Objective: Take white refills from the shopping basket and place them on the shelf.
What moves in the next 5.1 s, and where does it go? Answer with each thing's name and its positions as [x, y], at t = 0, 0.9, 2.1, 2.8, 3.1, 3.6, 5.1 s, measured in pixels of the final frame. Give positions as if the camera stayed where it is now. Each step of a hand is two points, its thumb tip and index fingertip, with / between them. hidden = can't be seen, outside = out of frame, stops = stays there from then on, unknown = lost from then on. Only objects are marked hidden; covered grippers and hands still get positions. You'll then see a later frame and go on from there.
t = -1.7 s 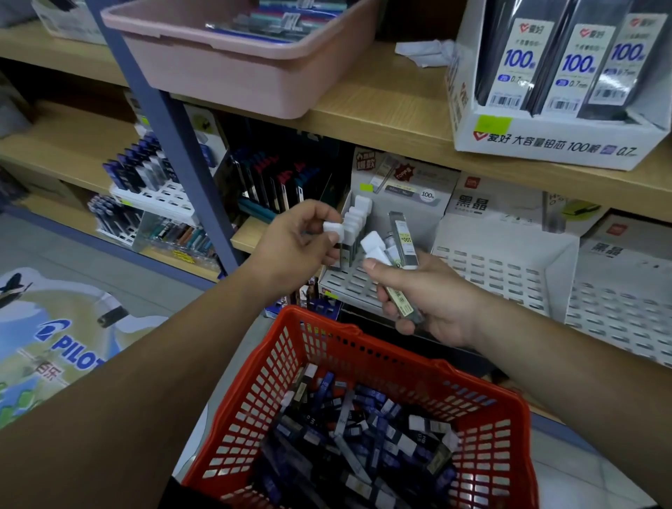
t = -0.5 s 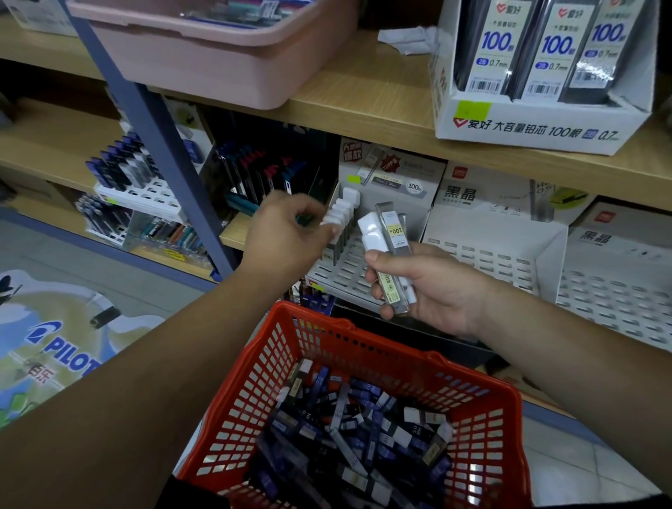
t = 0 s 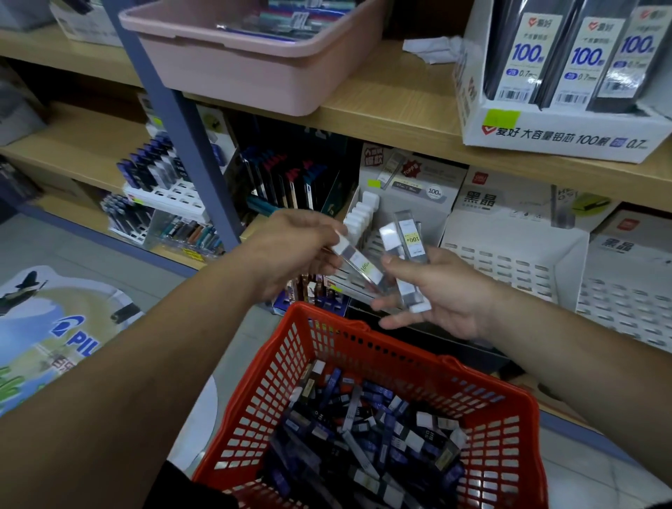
white-capped refill case: [359, 261] [345, 248] [349, 247] [349, 246] [349, 246] hidden hidden
white-capped refill case: [397, 257] [389, 262] [388, 264] [340, 256] [340, 261] [343, 263] hidden
white-capped refill case: [413, 247] [414, 252] [412, 255] [413, 255] [412, 262] [414, 260] [355, 277]
left hand: [335, 235]/[343, 238] [337, 234]/[345, 231] [338, 240]/[353, 230] [335, 254]/[338, 241] [333, 253]/[340, 249] [346, 255]/[345, 246] [351, 243]/[351, 250]
right hand: [379, 259]/[373, 263] [383, 269]/[378, 264] [385, 272]/[377, 261] [385, 256]/[393, 270] [386, 270]/[391, 261] [390, 266]/[391, 260] [409, 237]/[417, 222]

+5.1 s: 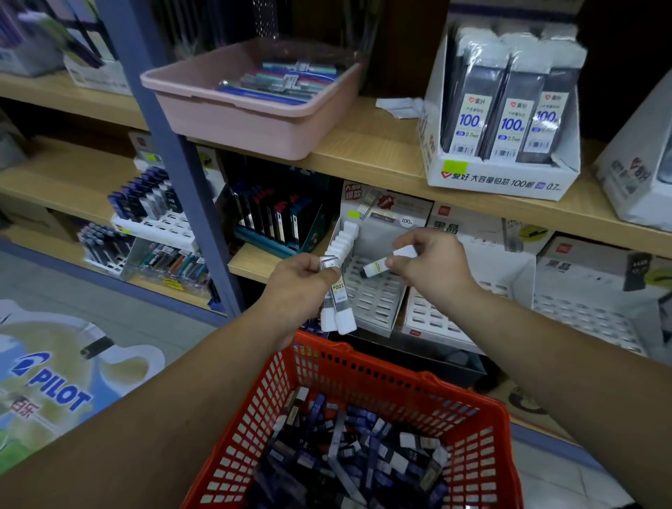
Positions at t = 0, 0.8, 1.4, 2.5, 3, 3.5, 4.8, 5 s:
white-capped refill case: [388, 261] [373, 243] [363, 238] stops
white-capped refill case: [329, 311] [332, 298] [335, 298] [380, 236] [373, 243] [363, 244] [366, 250] [366, 250]
white-capped refill case: [340, 298] [340, 285] [342, 283] [337, 276] [338, 283] [335, 270] [364, 234] [375, 216]
left hand: [336, 267]/[336, 273] [338, 257]/[328, 268] [334, 257]/[330, 251] [329, 283]/[327, 265] [337, 287]/[334, 272] [323, 262]/[325, 274] [315, 275]/[306, 268] [329, 286]/[314, 271]
right hand: [386, 261]/[393, 248] [379, 235]/[380, 234] [370, 247]/[364, 229] [385, 233]/[390, 224] [378, 236]/[373, 223] [369, 238]/[360, 222] [388, 228]/[388, 223] [398, 211]/[396, 212]

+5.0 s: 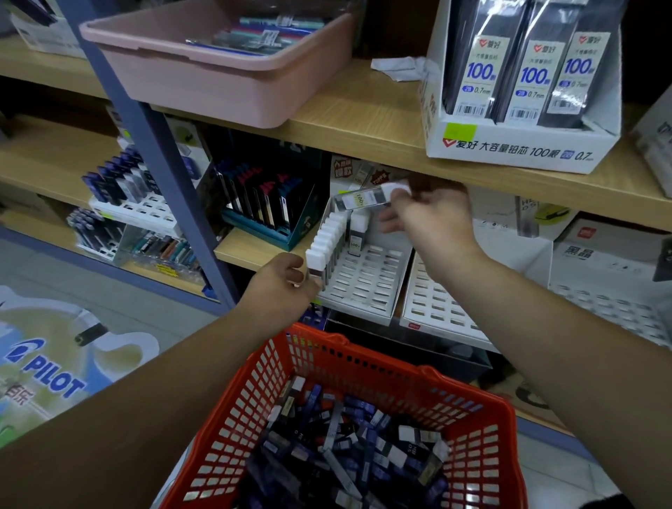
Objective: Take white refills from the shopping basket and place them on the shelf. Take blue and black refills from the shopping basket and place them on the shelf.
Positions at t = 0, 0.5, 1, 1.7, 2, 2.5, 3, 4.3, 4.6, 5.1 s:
white-capped refill case: [372, 196] [360, 231] [357, 233] stops
clear HB refill case: hidden hidden hidden hidden hidden hidden hidden [356, 430] [370, 408] [411, 352]
blue refill case: hidden hidden hidden hidden hidden hidden hidden hidden [356, 435] [369, 390]
white-capped refill case: hidden hidden hidden hidden hidden hidden hidden [435, 499] [451, 469] [508, 366]
white-capped refill case: hidden hidden hidden hidden hidden hidden [376, 492] [393, 455] [417, 401] [467, 285]
black refill case: hidden hidden hidden hidden hidden hidden hidden [429, 445] [434, 397] [493, 285]
left hand: [319, 275]/[304, 258] [328, 276]/[317, 261] [329, 277]/[319, 260] [353, 443]/[351, 423] [329, 491]/[335, 477] [318, 506]/[317, 481] outside/[311, 499] [360, 469]/[361, 466] [379, 445]/[365, 450] [381, 394]/[377, 391]
right hand: [396, 190]/[394, 192] [366, 226]/[364, 219] [358, 230]/[361, 222] [396, 454]/[420, 480] [410, 478]/[427, 500] outside/[355, 489] outside/[375, 494] [396, 455]/[401, 448] [403, 419]/[407, 418] [443, 323]/[448, 299]

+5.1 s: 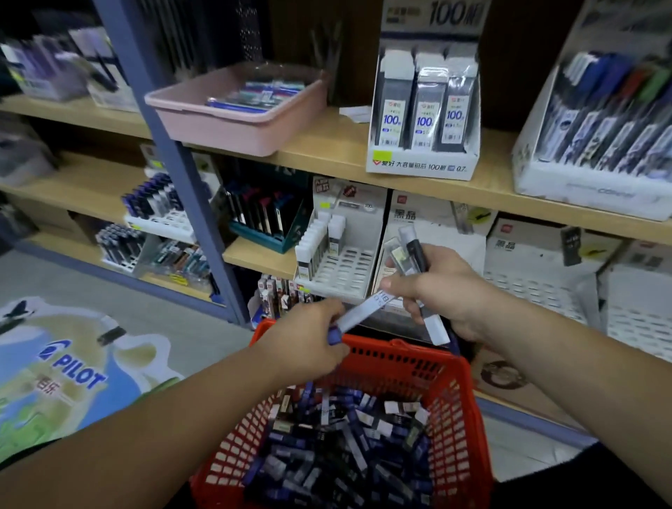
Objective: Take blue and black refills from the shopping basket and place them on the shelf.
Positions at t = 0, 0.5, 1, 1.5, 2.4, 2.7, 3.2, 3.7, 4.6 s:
clear HB refill case: [364, 309] [375, 296] [413, 260] [416, 241] [397, 243] [391, 241] [394, 245] [395, 241] [397, 232]
blue refill case: [334, 336] [343, 302] [377, 275] [361, 283] [362, 282] [355, 268] [356, 272] [376, 268] [353, 250]
blue refill case: [449, 338] [443, 326] hidden hidden hidden hidden hidden [454, 293] [472, 307]
white-capped refill case: [428, 313] [425, 304] [456, 292] hidden hidden hidden hidden [435, 276] [458, 287]
white-capped refill case: [400, 258] [404, 250] [438, 234] [438, 222] [401, 219] [397, 221] [399, 230] [407, 229] [445, 238]
black refill case: [417, 257] [420, 250] [456, 237] [451, 226] [414, 225] [409, 225] [409, 233] [424, 229] [461, 241]
left hand: [344, 342]/[338, 334] [374, 302]/[371, 311] [404, 276]/[397, 287] [383, 291]/[362, 282] [379, 285]/[367, 284] [373, 263]/[375, 270] [381, 267]/[387, 264] [402, 277]/[410, 276] [379, 260]/[379, 253]
right hand: [384, 285]/[389, 270] [381, 271]/[391, 260] [422, 247]/[426, 238] [428, 232]/[428, 222] [399, 231]/[399, 226] [399, 233]/[397, 226] [403, 239]/[404, 241] [393, 246]/[399, 246] [426, 255]/[431, 253]

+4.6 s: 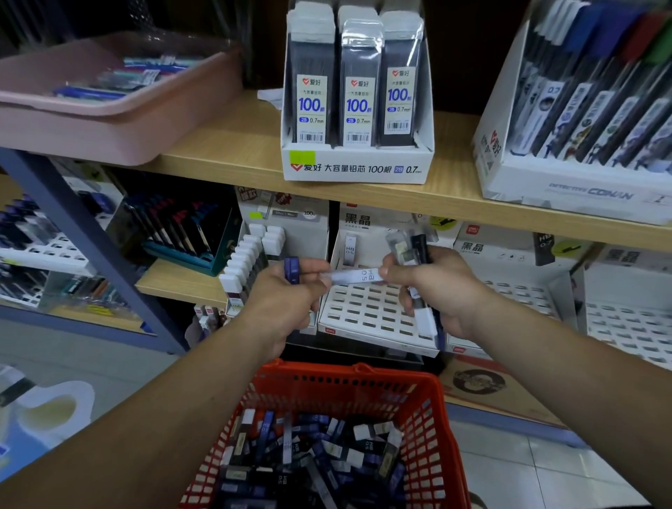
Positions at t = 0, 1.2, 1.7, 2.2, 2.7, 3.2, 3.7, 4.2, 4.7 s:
clear HB refill case: [352, 276] [342, 265] stops
blue refill case: [292, 273] [311, 298] [297, 292] [334, 280] [345, 296] [363, 264] [362, 261] [359, 259] hidden
blue refill case: [439, 334] hidden hidden [411, 339] [425, 329] hidden hidden hidden [364, 317]
white-capped refill case: [421, 310] hidden hidden [393, 323] [405, 314] hidden hidden hidden [362, 279]
white-capped refill case: [402, 250] [350, 236] [351, 237] [358, 265] [372, 248] [388, 228] [367, 237] [362, 237] [378, 224]
black refill case: [421, 252] [365, 241] [366, 240] [379, 263] [393, 252] [407, 233] [382, 243] [377, 239] [394, 231]
left hand: [326, 282]/[326, 272] [341, 318]/[313, 307] [302, 266]/[329, 277] [332, 253]/[335, 283] [338, 284]/[341, 298] [334, 287]/[328, 275] [336, 318]/[324, 277] [335, 316]/[320, 276] [371, 291]/[377, 308]
right hand: [380, 272]/[387, 268] [347, 253]/[346, 247] [344, 249]/[348, 249] [343, 289]/[349, 285] [360, 267]/[365, 261] [378, 241]/[378, 235] [370, 250]/[373, 249] [366, 249]/[366, 254] [349, 220]/[346, 236]

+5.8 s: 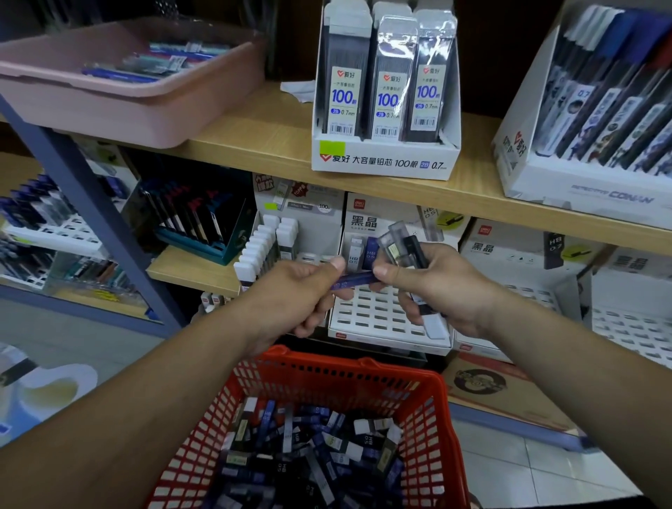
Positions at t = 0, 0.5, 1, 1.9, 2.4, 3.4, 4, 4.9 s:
blue refill case: [354, 280] [345, 259] [369, 256] [375, 260] [368, 259] hidden hidden hidden
white-capped refill case: [428, 313] [433, 320] [442, 328] [419, 294] [338, 276] [280, 252] [280, 256] [273, 246]
white-capped refill case: [393, 252] [407, 262] [419, 285] [400, 281] [388, 279] [291, 222] [278, 227] [279, 275]
black refill case: [416, 255] [424, 264] [444, 288] [441, 298] [409, 290] [307, 229] [298, 234] [338, 256]
left hand: [339, 261]/[348, 296] [328, 258]/[332, 253] [360, 245]/[366, 237] [376, 249]/[375, 248] [320, 255]/[318, 262] [262, 299]/[245, 293] [259, 304]/[246, 287] [252, 281]/[250, 274]
right hand: [375, 266]/[378, 270] [387, 266]/[391, 282] [411, 303]/[400, 300] [407, 296]/[392, 285] [370, 287]/[367, 281] [290, 237]/[291, 229] [283, 246]/[286, 241] [301, 268]/[305, 260]

